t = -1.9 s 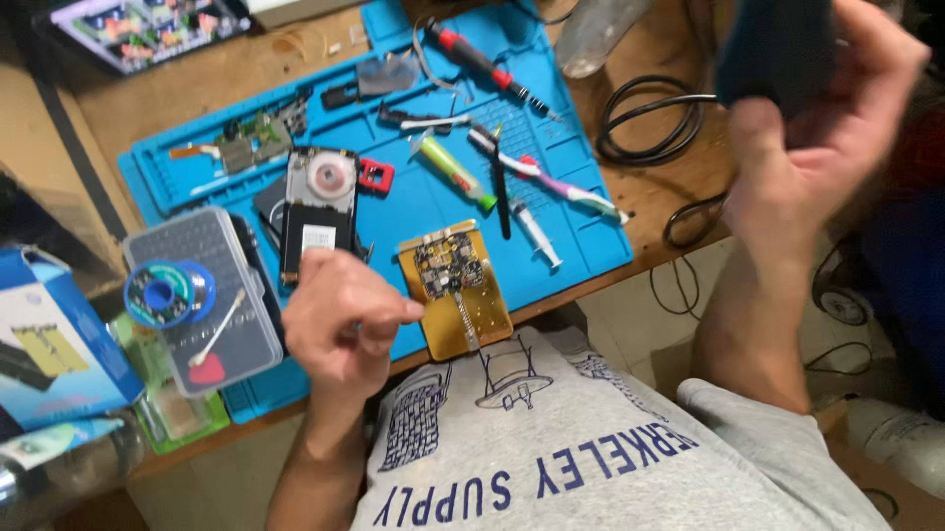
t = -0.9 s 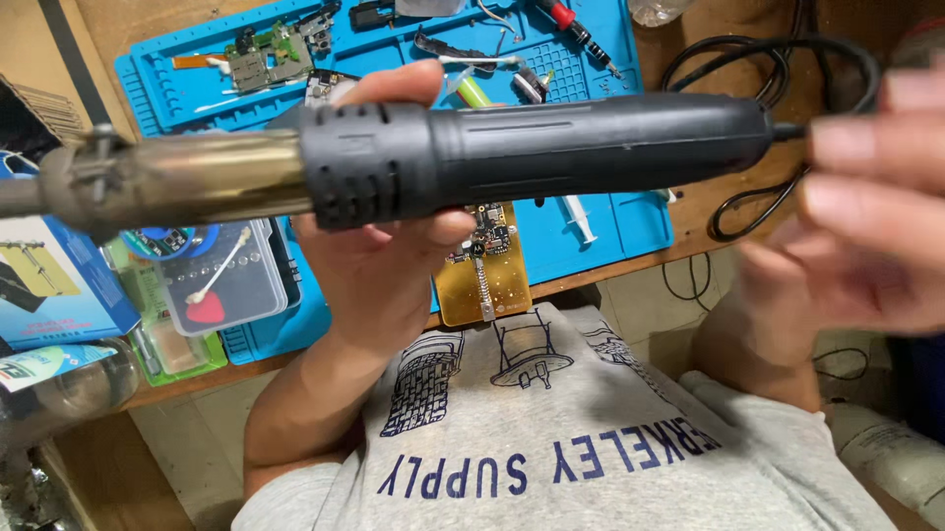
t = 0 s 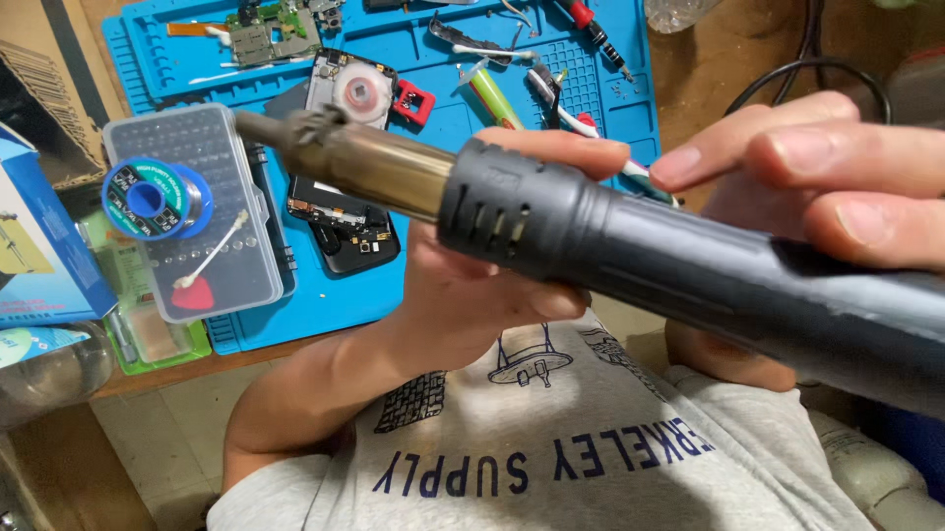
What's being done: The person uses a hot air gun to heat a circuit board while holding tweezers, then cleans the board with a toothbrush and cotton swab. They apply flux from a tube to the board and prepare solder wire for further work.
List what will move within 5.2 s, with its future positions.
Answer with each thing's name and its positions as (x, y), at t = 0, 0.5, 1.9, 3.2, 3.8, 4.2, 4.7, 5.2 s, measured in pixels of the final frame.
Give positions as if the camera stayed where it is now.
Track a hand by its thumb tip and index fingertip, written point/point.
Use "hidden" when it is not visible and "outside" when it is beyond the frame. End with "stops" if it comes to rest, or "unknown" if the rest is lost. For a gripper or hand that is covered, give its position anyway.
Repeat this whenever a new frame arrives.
black hot air gun: (620, 248) (784, 185) (477, 34) (429, 214) (457, 215) (441, 221) (468, 241) (483, 237)
black curved tweezers: (554, 106) (554, 106) (554, 106) hidden (624, 244) (590, 255) (580, 259) (591, 258)
left hand: (570, 312)/(597, 165) (441, 463)/(435, 461) (556, 142)/(464, 57) (498, 279)/(489, 125) (494, 279)/(467, 163) (473, 293)/(455, 183) (476, 310)/(474, 207) (479, 320)/(494, 168)
right hand: (725, 377)/(852, 217) (818, 344)/(845, 154) (782, 82)/(675, 49) (613, 118)/(616, 127) (612, 247)/(624, 241) (588, 253)/(593, 248) (591, 250)/(591, 258) (599, 249)/(601, 253)

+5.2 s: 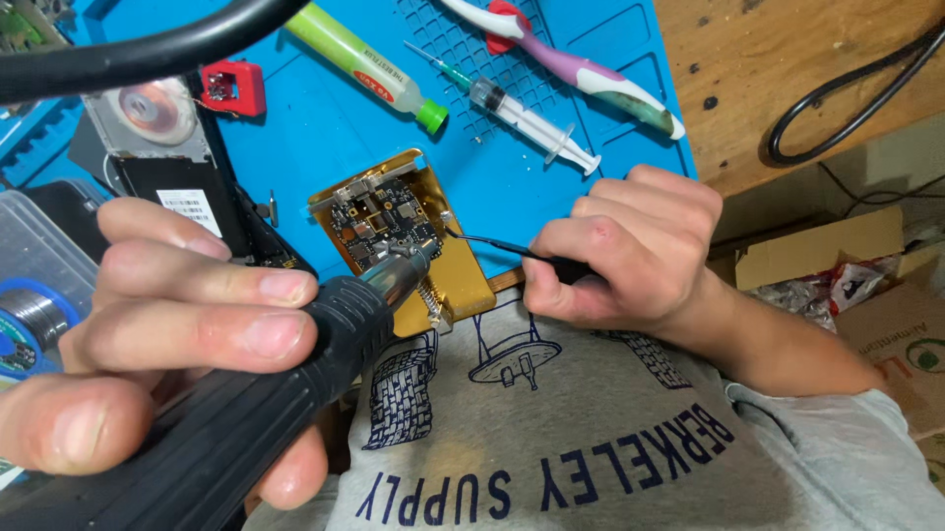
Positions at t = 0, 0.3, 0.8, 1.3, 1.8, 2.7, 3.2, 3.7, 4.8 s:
black hot air gun: (236, 423) (237, 426) (265, 424) (302, 432) (298, 429) (295, 426) (288, 422) (294, 426) (195, 503)
black curved tweezers: (532, 254) (535, 243) (572, 222) (566, 216) (572, 205) (569, 206) (565, 207) (563, 208) (555, 238)
left hand: (314, 481)/(106, 416) (311, 476)/(111, 417) (313, 488)/(128, 440) (336, 492)/(170, 466) (336, 485)/(175, 459) (344, 480)/(173, 454) (346, 480)/(159, 451) (338, 485)/(165, 450) (377, 453)/(188, 402)
right hand: (525, 258)/(541, 247) (543, 257)/(545, 225) (578, 242)/(601, 207) (580, 234)/(602, 208) (584, 231)/(608, 209) (584, 237)/(588, 211) (584, 235)/(591, 206) (583, 238)/(593, 207) (560, 257)/(591, 237)

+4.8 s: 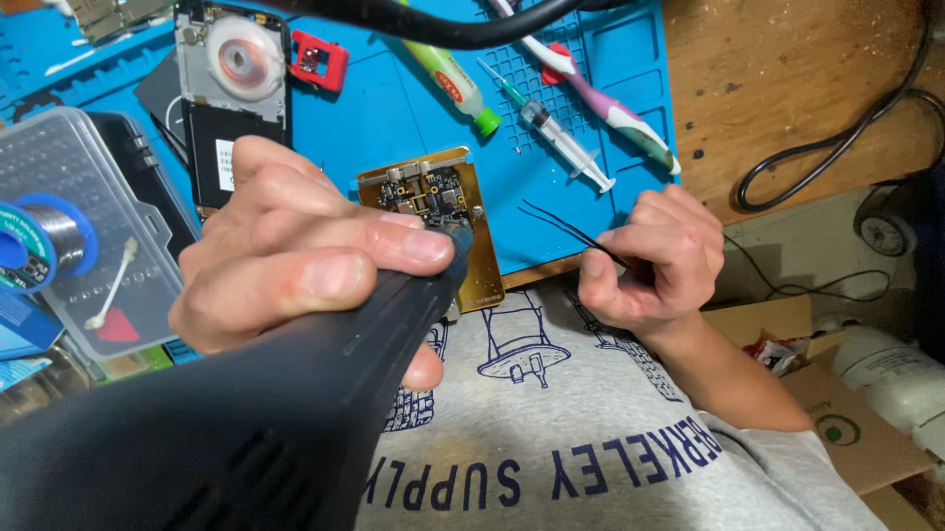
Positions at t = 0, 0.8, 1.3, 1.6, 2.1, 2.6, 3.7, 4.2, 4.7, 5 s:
black hot air gun: (325, 376) (325, 357) (326, 344) (325, 347) (331, 348) (338, 350) (351, 337) (366, 323) (372, 317) (378, 313)
black curved tweezers: (588, 240) (596, 240) (558, 258) (542, 254) (542, 257) (543, 259) (573, 260) (564, 264) (651, 192) (714, 218)
left hand: (457, 374)/(366, 272) (452, 361)/(355, 275) (430, 368)/(334, 265) (443, 376)/(335, 269) (442, 392)/(336, 270) (445, 400)/(342, 265) (446, 425)/(358, 282) (429, 397)/(359, 265) (430, 378)/(365, 257) (441, 375)/(374, 257)
right hand: (594, 254)/(612, 246) (603, 255)/(617, 243) (556, 264)/(571, 260) (542, 265)/(559, 257) (536, 266)/(554, 258) (538, 265)/(555, 261) (575, 267)/(590, 265) (572, 267)/(582, 265) (658, 244)/(696, 232) (743, 241)/(748, 223)

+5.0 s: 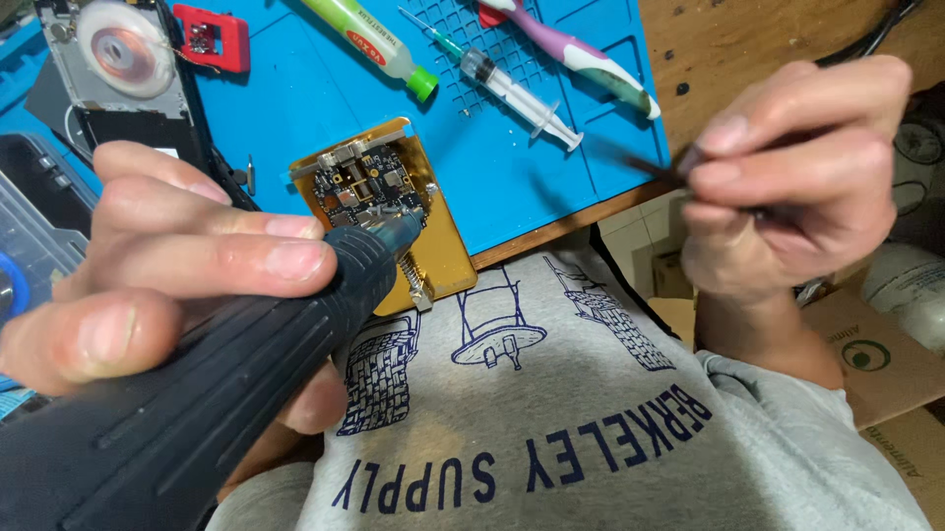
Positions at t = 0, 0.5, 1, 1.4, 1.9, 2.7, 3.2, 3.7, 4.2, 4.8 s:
black hot air gun: (214, 369) (217, 368) (215, 367) (224, 366) (224, 366) (232, 366) (239, 365) (253, 354) (241, 360) (238, 363)
black curved tweezers: (672, 174) (626, 195) (650, 186) (511, 238) (495, 235) (493, 243) (558, 215) (589, 198) (587, 197) (525, 238)
left hand: (343, 408)/(146, 322) (344, 398)/(153, 318) (342, 410)/(149, 321) (324, 404)/(142, 323) (335, 413)/(147, 326) (336, 409)/(157, 326) (344, 419)/(168, 326) (343, 398)/(177, 304) (341, 398)/(210, 317) (331, 400)/(228, 316)
right hand: (705, 202)/(714, 176) (583, 201)/(598, 183) (619, 194)/(640, 179) (509, 249)/(512, 230) (494, 244)/(492, 228) (501, 260)/(482, 236) (547, 220)/(553, 217) (575, 207)/(580, 194) (574, 206)/(590, 192) (530, 216)/(520, 228)

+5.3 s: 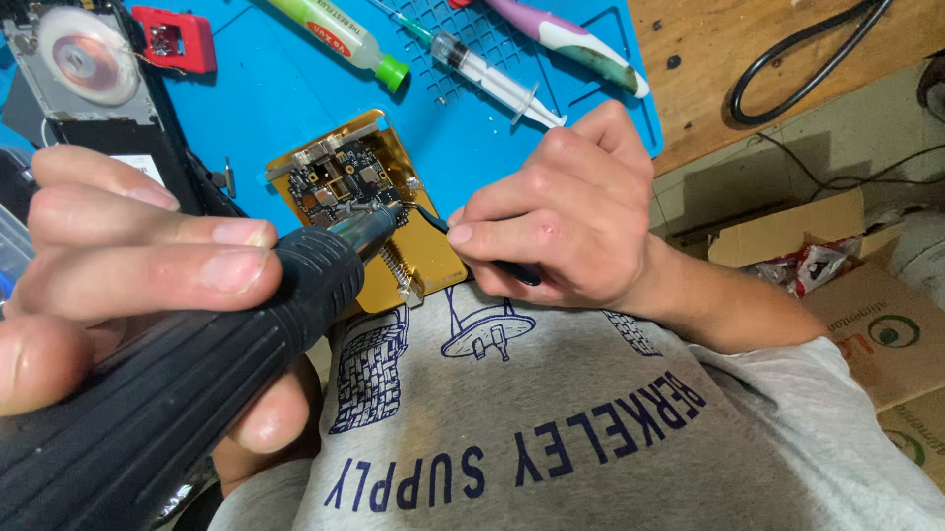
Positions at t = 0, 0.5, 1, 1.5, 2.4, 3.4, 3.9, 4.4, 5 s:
black hot air gun: (185, 376) (186, 378) (187, 377) (191, 379) (196, 378) (183, 381) (179, 385) (171, 390) (179, 390)
black curved tweezers: (465, 240) (465, 242) (465, 242) (511, 240) (470, 245) (477, 243) (507, 237) (524, 222) (519, 223)
left hand: (297, 415)/(186, 326) (282, 421)/(145, 348) (290, 410)/(179, 336) (308, 398)/(216, 322) (283, 411)/(143, 333) (281, 436)/(192, 317) (294, 424)/(175, 349) (301, 417)/(57, 369) (284, 429)/(67, 368)
right hand: (469, 246)/(455, 239) (469, 265)/(453, 239) (473, 276)/(451, 238) (514, 217)/(504, 235) (472, 266)/(451, 241) (479, 253)/(465, 243) (496, 226)/(494, 233) (552, 195)/(512, 211) (538, 199)/(509, 211)

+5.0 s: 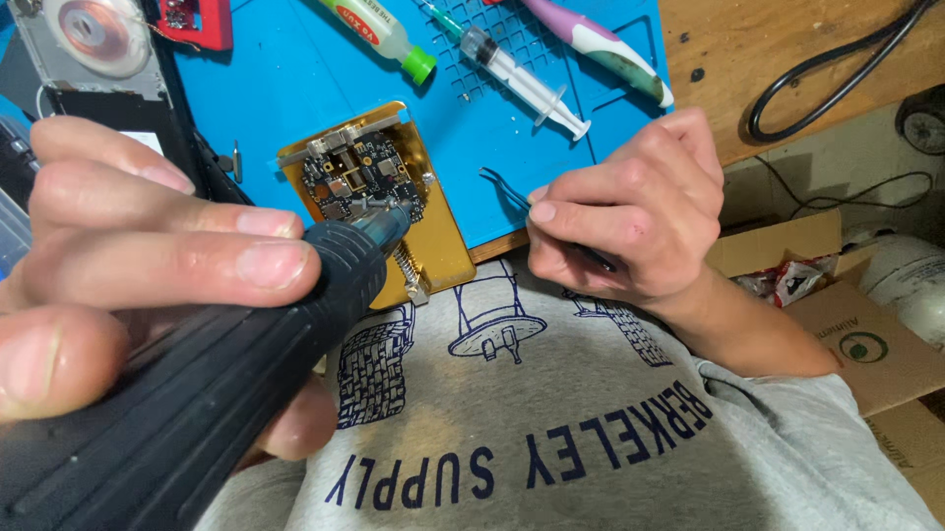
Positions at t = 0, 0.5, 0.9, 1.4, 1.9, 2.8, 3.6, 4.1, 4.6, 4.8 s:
black hot air gun: (210, 376) (171, 396) outside hidden hidden hidden hidden hidden hidden hidden
black curved tweezers: (546, 220) (594, 219) (703, 236) outside hidden hidden outside stops
left hand: (310, 422)/(101, 347) (315, 421)/(49, 378) (34, 312)/outside unknown
right hand: (565, 197)/(539, 207) (584, 213)/(598, 212) (772, 276)/(681, 221) unknown

